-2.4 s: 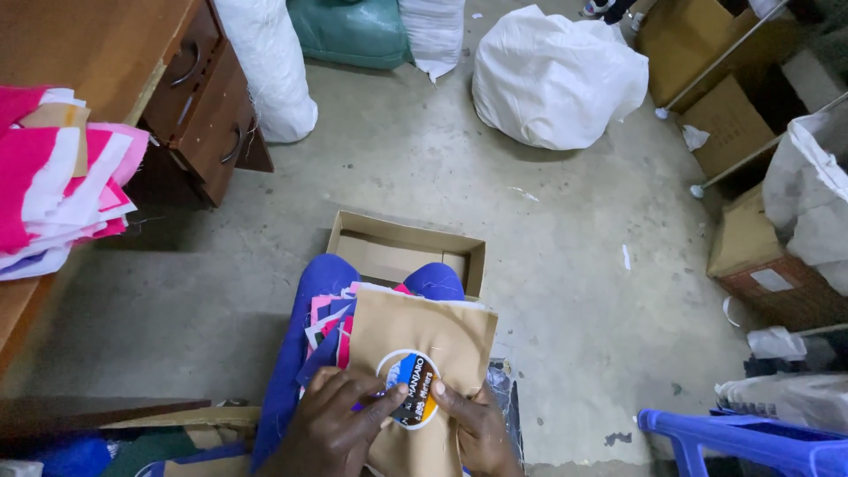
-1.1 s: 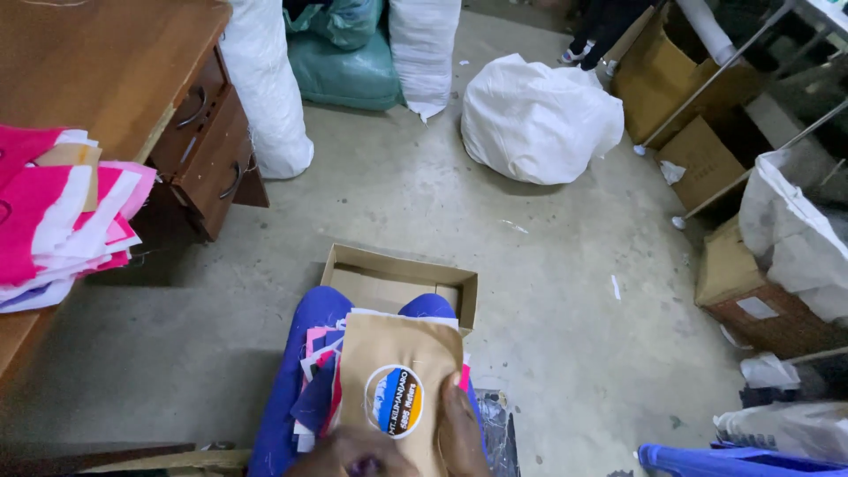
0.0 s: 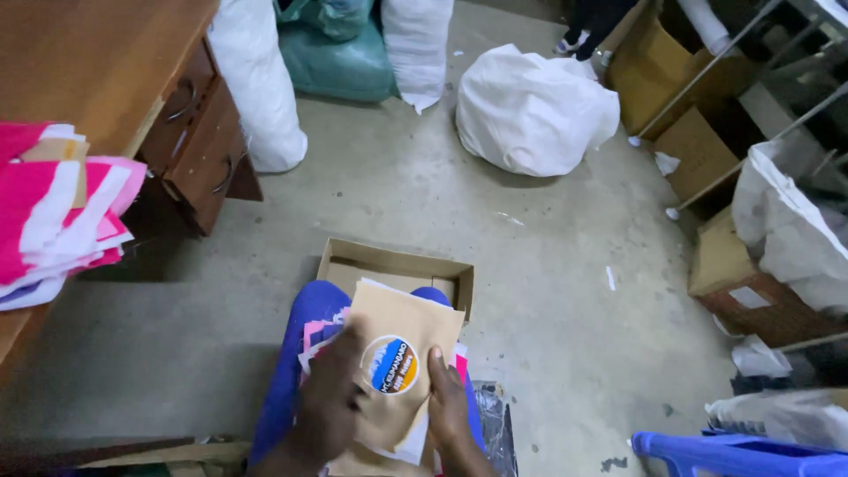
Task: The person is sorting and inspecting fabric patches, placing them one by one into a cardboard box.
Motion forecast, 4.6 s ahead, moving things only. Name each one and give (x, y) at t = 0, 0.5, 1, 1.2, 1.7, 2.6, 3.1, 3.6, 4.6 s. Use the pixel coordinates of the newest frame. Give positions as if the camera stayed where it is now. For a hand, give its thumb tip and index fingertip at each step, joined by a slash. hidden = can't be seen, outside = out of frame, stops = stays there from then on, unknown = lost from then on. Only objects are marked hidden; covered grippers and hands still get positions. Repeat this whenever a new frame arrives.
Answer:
tan fabric patch with round logo: (395, 364) (408, 356) (407, 359) (421, 350) (417, 350) (420, 358) (421, 361) (421, 362) (421, 369)
purple thread snips: hidden (388, 440) (381, 428) (357, 429) (395, 393) (396, 415) (400, 412) (400, 414) (409, 408)
left hand: (387, 353)/(378, 355) (381, 402)/(407, 378) (391, 435)/(408, 393) (393, 432)/(393, 371) (379, 393)/(395, 369) (399, 419)/(406, 391) (399, 417)/(405, 381) (394, 418)/(407, 391) (412, 412)/(408, 377)
right hand: (435, 356)/(419, 352) (445, 355)/(422, 380) (462, 357)/(431, 338) (477, 355)/(444, 336) (451, 352)/(431, 341) (440, 377)/(428, 360) (449, 371)/(434, 350) (448, 372)/(435, 351) (451, 386)/(436, 354)

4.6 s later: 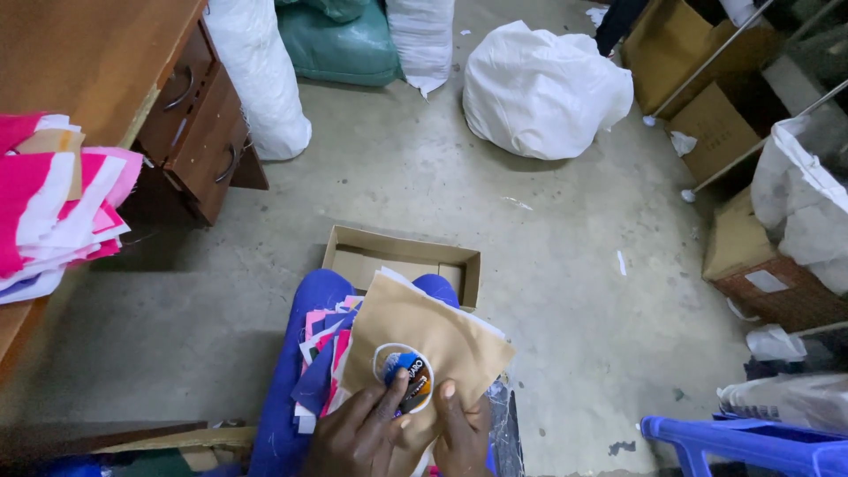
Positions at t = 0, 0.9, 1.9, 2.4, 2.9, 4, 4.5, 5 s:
tan fabric patch with round logo: (416, 364) (416, 361) (416, 363) (424, 359) (418, 354) (406, 371) (428, 363) (447, 355)
purple thread snips: (403, 405) (414, 397) (413, 408) (417, 408) (416, 400) (302, 360) outside outside
left hand: (407, 410)/(401, 374) (419, 405)/(414, 375) (409, 414)/(416, 384) (410, 410)/(415, 384) (417, 408)/(417, 379) (303, 363)/(300, 322) outside outside/(1, 359)
right hand: (446, 383)/(432, 349) (449, 372)/(435, 340) (445, 369)/(424, 352) (454, 369)/(432, 346) (454, 368)/(437, 348) (455, 361)/(435, 342) unknown

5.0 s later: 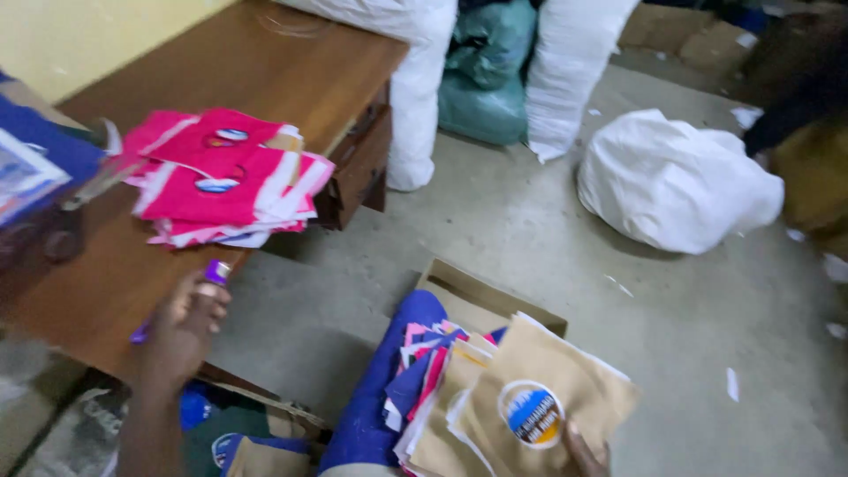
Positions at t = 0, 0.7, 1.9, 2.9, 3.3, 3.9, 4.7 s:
tan fabric patch with round logo: (541, 404) (516, 412) (521, 414) (530, 410) (537, 408) (536, 405) (509, 415)
purple lighter: (213, 277) (461, 399) (474, 390) (488, 406) (501, 415) (513, 421) (479, 406)
left hand: (213, 302)/(220, 284) (458, 376)/(460, 413) (470, 370)/(462, 402) (490, 382)/(489, 412) (500, 407)/(487, 428) (512, 414)/(496, 439) (483, 385)/(482, 418)
right hand: (553, 438)/(558, 421) (543, 432)/(552, 408) (548, 433)/(556, 410) (557, 433)/(564, 409) (568, 435)/(566, 412) (554, 436)/(557, 410) (512, 445)/(533, 415)

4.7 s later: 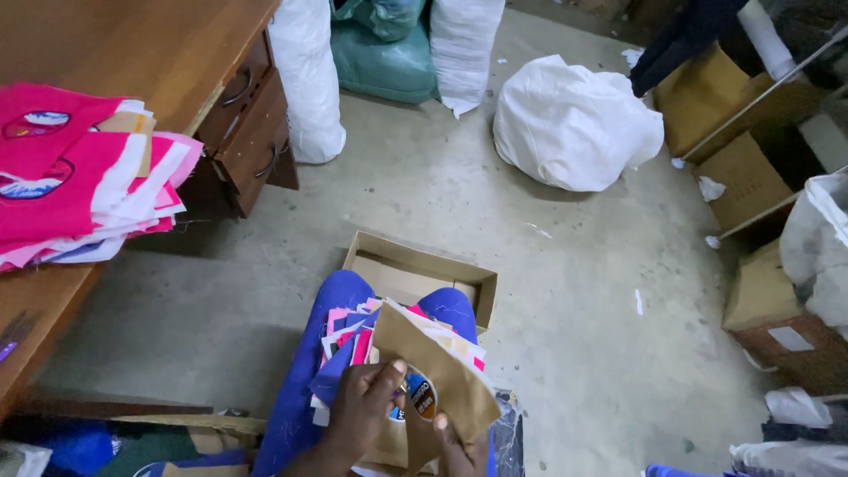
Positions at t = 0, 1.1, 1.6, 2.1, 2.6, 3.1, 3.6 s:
tan fabric patch with round logo: (435, 384) (440, 379) (460, 374) (459, 374) (422, 380) (415, 397) (408, 395)
purple lighter: (399, 386) (425, 388) (415, 389) (420, 393) (418, 458) (414, 409) (376, 367)
left hand: (402, 363)/(406, 396) (420, 371)/(412, 408) (412, 370)/(414, 404) (418, 374)/(417, 408) (420, 456)/(416, 474) (412, 406)/(428, 388) (370, 376)/(378, 356)
right hand: (439, 416)/(459, 378) (440, 416)/(458, 375) (481, 408)/(492, 369) (482, 407)/(491, 369) (458, 387)/(449, 369) (431, 397)/(431, 378) (430, 396)/(437, 363)

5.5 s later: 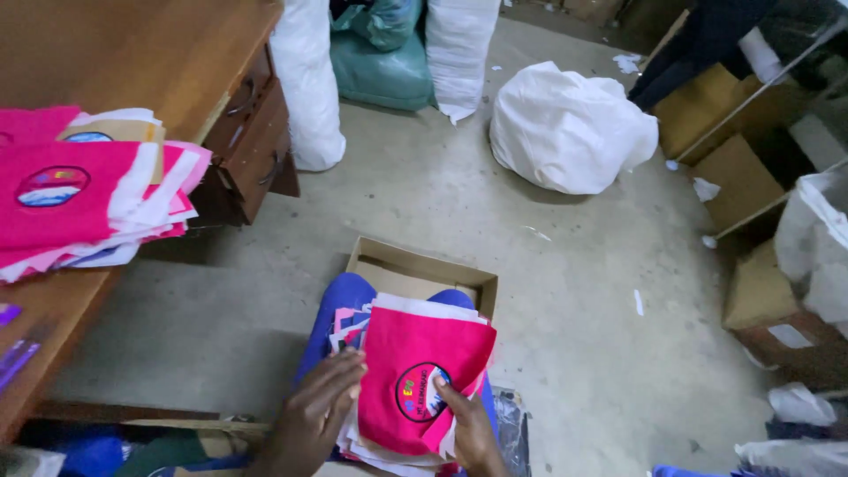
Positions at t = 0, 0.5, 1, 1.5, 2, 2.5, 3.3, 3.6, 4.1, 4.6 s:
pink fabric patch with round logo: (421, 378) (430, 368) (437, 359) (435, 353) (454, 346) (458, 348) (452, 349) (452, 350) (464, 349) (464, 348)
purple thread snips: (16, 359) outside outside (360, 394) (404, 398) (412, 404) (415, 391) stops
left hand: (347, 391)/(359, 365) outside (49, 363)/(17, 348) (356, 396)/(362, 369) (399, 410)/(408, 380) (405, 415)/(416, 387) (399, 409)/(411, 387) (402, 409)/(412, 388) (407, 418)/(412, 385) (401, 413)/(407, 381)

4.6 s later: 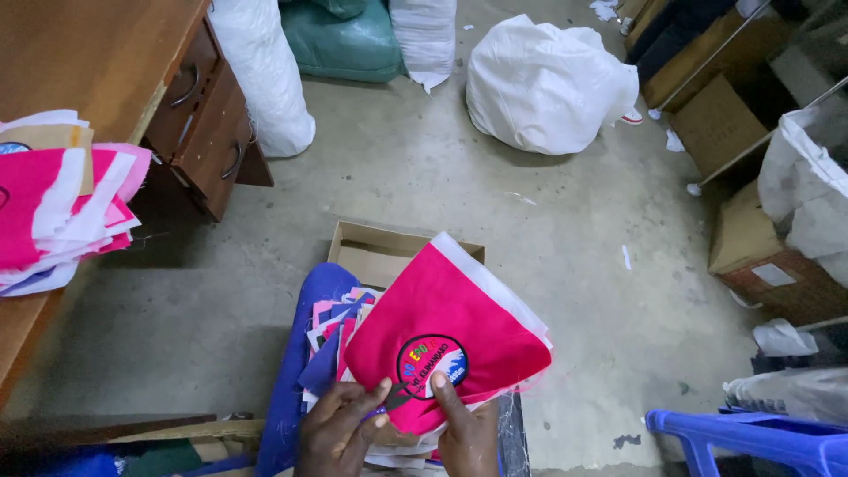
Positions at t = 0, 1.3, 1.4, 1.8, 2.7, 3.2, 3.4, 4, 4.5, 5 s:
pink fabric patch with round logo: (444, 339) (434, 352) (432, 350) (432, 356) (425, 367) (424, 371) (426, 371) (426, 363) (421, 366) (416, 369)
left hand: (382, 415)/(385, 383) (370, 406)/(376, 381) (374, 405)/(380, 380) (363, 407)/(376, 373) (379, 427)/(379, 378) (367, 411)/(381, 378) (362, 408)/(378, 379) (376, 417)/(382, 380) (402, 426)/(401, 387) (403, 411)/(401, 382)
right hand: (436, 371)/(454, 343) (427, 381)/(443, 346) (425, 380)/(441, 347) (423, 383)/(437, 349) (423, 388)/(439, 348) (424, 389)/(434, 350) (425, 389)/(443, 353) (442, 374)/(439, 355) (454, 367)/(429, 352) (437, 375)/(429, 351)

